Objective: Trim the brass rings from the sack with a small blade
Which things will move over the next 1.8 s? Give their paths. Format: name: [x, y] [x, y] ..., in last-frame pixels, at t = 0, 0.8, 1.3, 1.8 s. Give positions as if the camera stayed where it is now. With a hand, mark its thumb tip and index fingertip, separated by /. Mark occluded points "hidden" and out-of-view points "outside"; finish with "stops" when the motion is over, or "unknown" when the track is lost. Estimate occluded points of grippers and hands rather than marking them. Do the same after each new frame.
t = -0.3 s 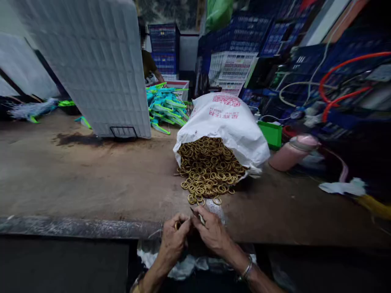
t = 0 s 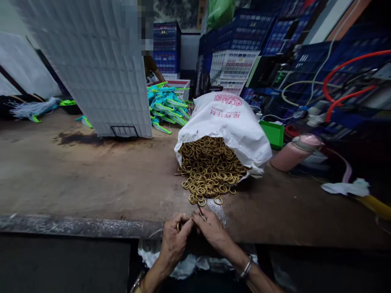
left hand: [193, 221]/[193, 228] [190, 215]/[191, 224] stops
right hand: [194, 213]/[196, 223] [196, 208]/[196, 216] [205, 227]/[195, 221] [206, 227]/[195, 219]

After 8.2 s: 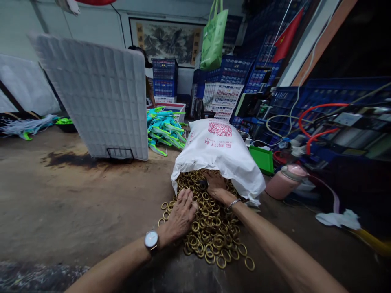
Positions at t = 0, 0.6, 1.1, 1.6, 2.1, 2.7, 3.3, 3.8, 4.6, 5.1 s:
small trimming blade: hidden [197, 190] [212, 204] [258, 255] [261, 261] [249, 258] [226, 266] [226, 263] [215, 260] [215, 254]
handful of brass rings: hidden hidden hidden hidden hidden hidden [210, 262] [209, 263] [201, 256] [201, 262]
left hand: [192, 211]/[197, 203] [194, 217]/[197, 208] [197, 236]/[202, 233] [173, 255]/[171, 235] [173, 253]/[172, 234] [192, 268]/[189, 257] [216, 268]/[213, 273] [207, 269]/[207, 276] [202, 257]/[197, 257] [206, 265]/[202, 273]
right hand: [210, 185]/[203, 174] [196, 192]/[189, 191] [207, 204]/[207, 211] [249, 247]/[244, 248] [252, 258]/[253, 252] [248, 261]/[251, 260] [216, 258]/[216, 262] [215, 258]/[213, 267] [202, 257]/[200, 256] [203, 254]/[202, 259]

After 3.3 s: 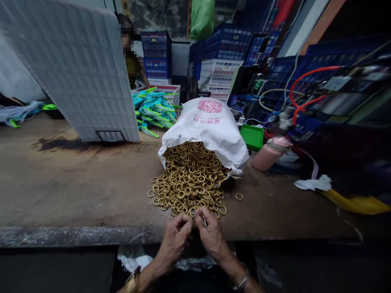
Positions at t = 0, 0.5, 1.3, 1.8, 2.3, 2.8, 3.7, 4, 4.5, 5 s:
small trimming blade: [204, 221] [204, 218] [195, 217] [195, 212] [185, 223] [185, 226] [225, 205] [225, 206] [201, 222] [196, 215]
handful of brass rings: [190, 218] [189, 219] [183, 214] [181, 218] [176, 219] [177, 220] [183, 243] [186, 240] [183, 226] [181, 226]
left hand: [194, 221]/[192, 226] [187, 223]/[187, 228] [182, 214]/[180, 215] [184, 218]/[182, 225] [178, 219]/[178, 224] [179, 224]/[178, 232] [186, 227]/[188, 236] [192, 228]/[191, 233] [188, 221]/[187, 230] [183, 222]/[183, 232]
right hand: [196, 215]/[196, 219] [195, 214]/[193, 222] [184, 215]/[183, 215] [184, 212]/[184, 217] [191, 230]/[182, 226] [189, 231]/[182, 226] [227, 211]/[227, 210] [227, 212]/[225, 209] [193, 218]/[193, 222] [189, 215]/[189, 224]

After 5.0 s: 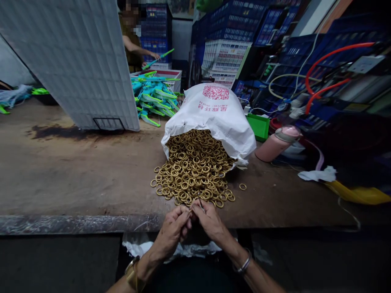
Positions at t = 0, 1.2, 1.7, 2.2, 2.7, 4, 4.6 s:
small trimming blade: [201, 204] [235, 195] [214, 201] [201, 202] [201, 210] [244, 184] [195, 210]
handful of brass rings: [187, 215] [182, 233] [184, 215] [183, 213] [184, 215] [182, 232] [177, 219]
single brass ring: [243, 186] [243, 186] [243, 186] [243, 186] [243, 186] [241, 188] [184, 213]
left hand: [189, 211]/[189, 221] [191, 214]/[193, 213] [193, 212]/[192, 208] [187, 213]/[188, 217] [186, 212]/[186, 220] [188, 214]/[189, 221] [185, 215]/[186, 223]
right hand: [194, 204]/[194, 213] [236, 199]/[235, 197] [206, 205]/[207, 204] [190, 205]/[191, 212] [193, 208]/[191, 213] [241, 188]/[242, 188] [186, 209]/[189, 214]

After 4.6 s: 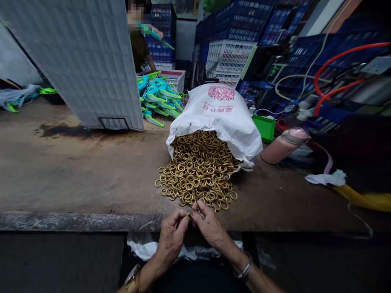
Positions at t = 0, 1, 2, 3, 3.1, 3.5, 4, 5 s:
small trimming blade: [200, 212] [193, 212] [186, 198] [195, 196] [195, 197] [191, 205] [191, 201] [193, 183]
handful of brass rings: [182, 220] [184, 223] [168, 219] [180, 205] [180, 206] [179, 204] [178, 212] [169, 211]
left hand: [190, 216]/[191, 225] [189, 222]/[186, 232] [175, 203]/[175, 203] [184, 202]/[183, 209] [184, 202]/[183, 210] [181, 200]/[179, 208] [180, 210]/[178, 219] [173, 194]/[173, 194]
right hand: [191, 210]/[193, 215] [203, 221]/[196, 215] [195, 201]/[188, 199] [185, 197]/[189, 203] [185, 196]/[188, 203] [192, 207]/[186, 206] [198, 208]/[191, 203] [186, 182]/[186, 185]

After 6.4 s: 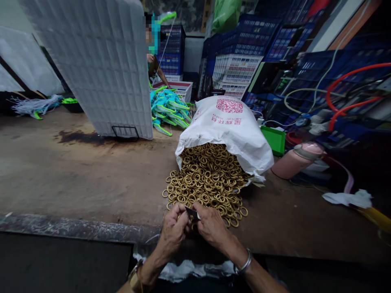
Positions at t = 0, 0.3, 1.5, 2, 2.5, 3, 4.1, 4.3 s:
small trimming blade: [192, 213] [193, 212] hidden [203, 213] [204, 223] [200, 223] hidden hidden
handful of brass rings: [183, 214] [183, 216] hidden [182, 220] [177, 230] [176, 245] hidden hidden

